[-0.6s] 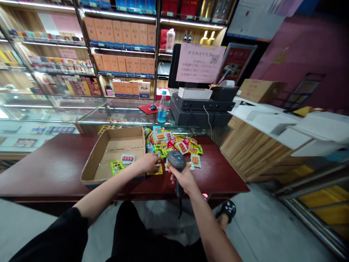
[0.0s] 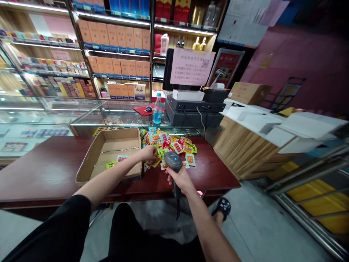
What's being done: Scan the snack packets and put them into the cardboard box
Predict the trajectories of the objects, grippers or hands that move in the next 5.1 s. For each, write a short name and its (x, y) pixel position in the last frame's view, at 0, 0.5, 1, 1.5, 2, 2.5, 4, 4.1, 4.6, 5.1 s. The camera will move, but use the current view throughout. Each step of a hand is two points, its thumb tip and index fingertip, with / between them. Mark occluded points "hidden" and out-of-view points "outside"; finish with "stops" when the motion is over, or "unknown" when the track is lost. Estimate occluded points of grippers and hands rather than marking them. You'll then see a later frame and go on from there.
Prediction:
gray handheld barcode scanner: (173, 163) (169, 164) (170, 155) (165, 150) (163, 149) (178, 150) (163, 155) (164, 155) (169, 156) (167, 155)
small orange-yellow snack packet: (156, 154) (157, 144) (161, 138) (158, 136) (148, 137) (114, 155) stops
green sausage snack packet: hidden hidden hidden hidden hidden (156, 149) (148, 147) (151, 145) (158, 143) (146, 144)
left hand: (157, 161)/(155, 156) (161, 145)/(156, 142) (163, 137)/(160, 136) (160, 132)/(159, 133) (148, 132)/(148, 133) (154, 142)/(153, 141) (153, 143)/(150, 141) (155, 143)/(153, 141) (159, 144)/(157, 142) (146, 143)/(146, 142)
right hand: (165, 168)/(167, 173) (163, 169)/(164, 173) (164, 161)/(165, 166) (159, 154)/(161, 159) (157, 154)/(159, 159) (171, 153)/(173, 157) (157, 160)/(159, 163) (158, 160)/(161, 164) (164, 160)/(165, 166) (161, 160)/(163, 166)

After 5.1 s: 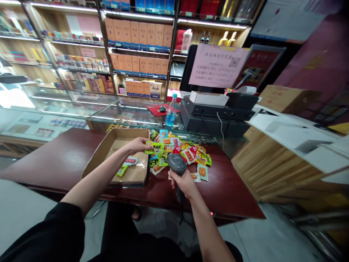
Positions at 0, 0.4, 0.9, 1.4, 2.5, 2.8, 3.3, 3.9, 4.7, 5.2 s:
gray handheld barcode scanner: (177, 166) (176, 164) (189, 168) (190, 170) (169, 162) (169, 163) (179, 164) (215, 181) (203, 172) (191, 169)
green sausage snack packet: (155, 148) (124, 159) stops
green snack packet: hidden (163, 158) (163, 158) (166, 152) (154, 145) (128, 144) (111, 158) stops
long yellow sausage packet: (187, 174) (187, 174) (187, 174) (187, 174) (187, 174) (187, 174) (193, 176) (196, 177) (189, 157) (166, 155)
left hand: (155, 149)/(155, 147) (125, 147)/(124, 144) (165, 161)/(166, 151) (166, 155)/(162, 152) (152, 145)/(150, 144) (126, 144)/(124, 143) (130, 149)/(129, 147) (190, 179)/(190, 174) (177, 163)/(178, 160) (168, 155)/(169, 155)
right hand: (169, 171)/(171, 178) (168, 170)/(171, 176) (182, 173)/(182, 177) (183, 173)/(183, 180) (161, 168)/(164, 173) (161, 169)/(164, 174) (172, 170)/(173, 174) (207, 183)/(206, 190) (195, 177)/(196, 183) (183, 174)/(185, 180)

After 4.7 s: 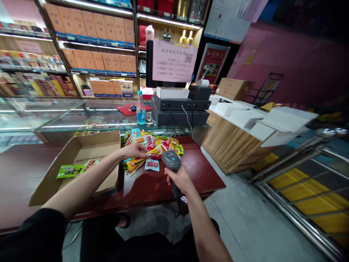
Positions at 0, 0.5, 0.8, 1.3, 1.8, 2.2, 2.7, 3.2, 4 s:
gray handheld barcode scanner: (171, 162) (160, 162) (161, 161) (151, 160) (147, 161) (173, 162) (191, 165) (189, 166) (147, 163)
long yellow sausage packet: (153, 151) (131, 154) (132, 153) (102, 153) (110, 172) stops
yellow snack packet: hidden hidden hidden hidden hidden hidden (173, 151) (169, 150) (133, 150)
left hand: (148, 159)/(149, 156) (137, 154)/(140, 153) (139, 153)/(141, 153) (114, 151)/(118, 149) (104, 152)/(107, 149) (147, 154)/(147, 152) (163, 157)/(166, 152) (164, 155)/(167, 151) (130, 152)/(127, 149)
right hand: (165, 168)/(166, 174) (152, 168)/(156, 173) (154, 168)/(157, 173) (144, 167)/(146, 170) (139, 169)/(143, 173) (165, 168)/(167, 174) (184, 170)/(184, 176) (182, 171)/(183, 177) (141, 171)/(144, 174)

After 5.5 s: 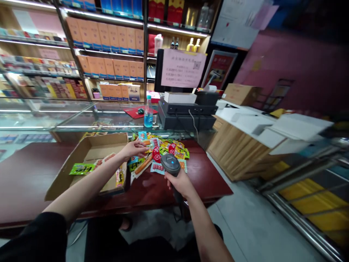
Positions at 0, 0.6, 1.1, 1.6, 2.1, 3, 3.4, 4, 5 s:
gray handheld barcode scanner: (171, 166) (202, 170) (200, 170) (173, 165) (162, 163) (150, 162) (147, 163) (184, 167) (187, 168)
green sausage snack packet: (183, 165) (183, 165) (181, 162) (157, 147) (148, 147) (118, 144) (102, 168) stops
left hand: (149, 149)/(146, 147) (185, 171)/(186, 161) (179, 169)/(183, 166) (158, 149)/(156, 145) (148, 148)/(148, 144) (116, 145)/(114, 144) (109, 149)/(107, 148) (167, 159)/(164, 155) (159, 158)/(158, 151)
right hand: (164, 173)/(166, 177) (195, 175)/(195, 181) (194, 175)/(193, 181) (166, 171)/(168, 176) (155, 171)/(158, 175) (143, 170)/(147, 173) (140, 172)/(144, 174) (178, 173)/(179, 178) (181, 174)/(181, 179)

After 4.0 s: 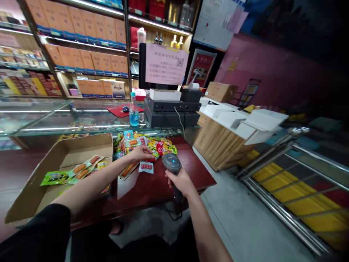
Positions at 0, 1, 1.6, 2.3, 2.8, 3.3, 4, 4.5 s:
gray handheld barcode scanner: (172, 164) (174, 165) (163, 161) (161, 161) (155, 161) (163, 162) (168, 164) (166, 164)
red snack packet: hidden (145, 150) (144, 146) (142, 145) (92, 154) (100, 157) stops
light blue mini sausage packet: hidden hidden hidden hidden hidden (147, 158) (149, 154) (148, 151)
left hand: (154, 157)/(152, 154) (147, 157)/(145, 150) (146, 146)/(138, 143) (141, 147)/(135, 143) (91, 144)/(86, 144) (140, 154)/(136, 151) (149, 160)/(150, 153) (149, 157)/(147, 155)
right hand: (165, 171)/(167, 176) (168, 172)/(169, 177) (156, 169)/(158, 174) (153, 168)/(155, 173) (148, 168)/(151, 174) (155, 168)/(157, 173) (162, 170)/(163, 174) (160, 171)/(161, 176)

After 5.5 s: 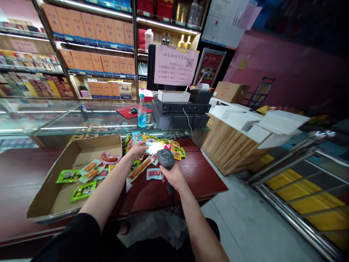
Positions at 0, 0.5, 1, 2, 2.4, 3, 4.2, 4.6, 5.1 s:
gray handheld barcode scanner: (166, 160) (167, 161) (168, 161) (161, 160) (173, 161) (172, 162) (169, 163) (169, 163) (162, 162)
light blue mini sausage packet: (153, 148) (153, 148) (153, 147) (117, 158) (100, 163) (100, 163) (100, 163) (100, 163) hidden
light blue mini sausage packet: (154, 174) (154, 174) (154, 174) (154, 174) (154, 174) (156, 168) (157, 150) (157, 151) (131, 139)
left hand: (153, 147)/(151, 144) (153, 147)/(150, 145) (151, 146)/(147, 144) (127, 142)/(125, 142) (159, 166)/(159, 163) (155, 172)/(157, 168) (156, 151)/(151, 148) (156, 151)/(151, 149) (130, 139)/(126, 139)

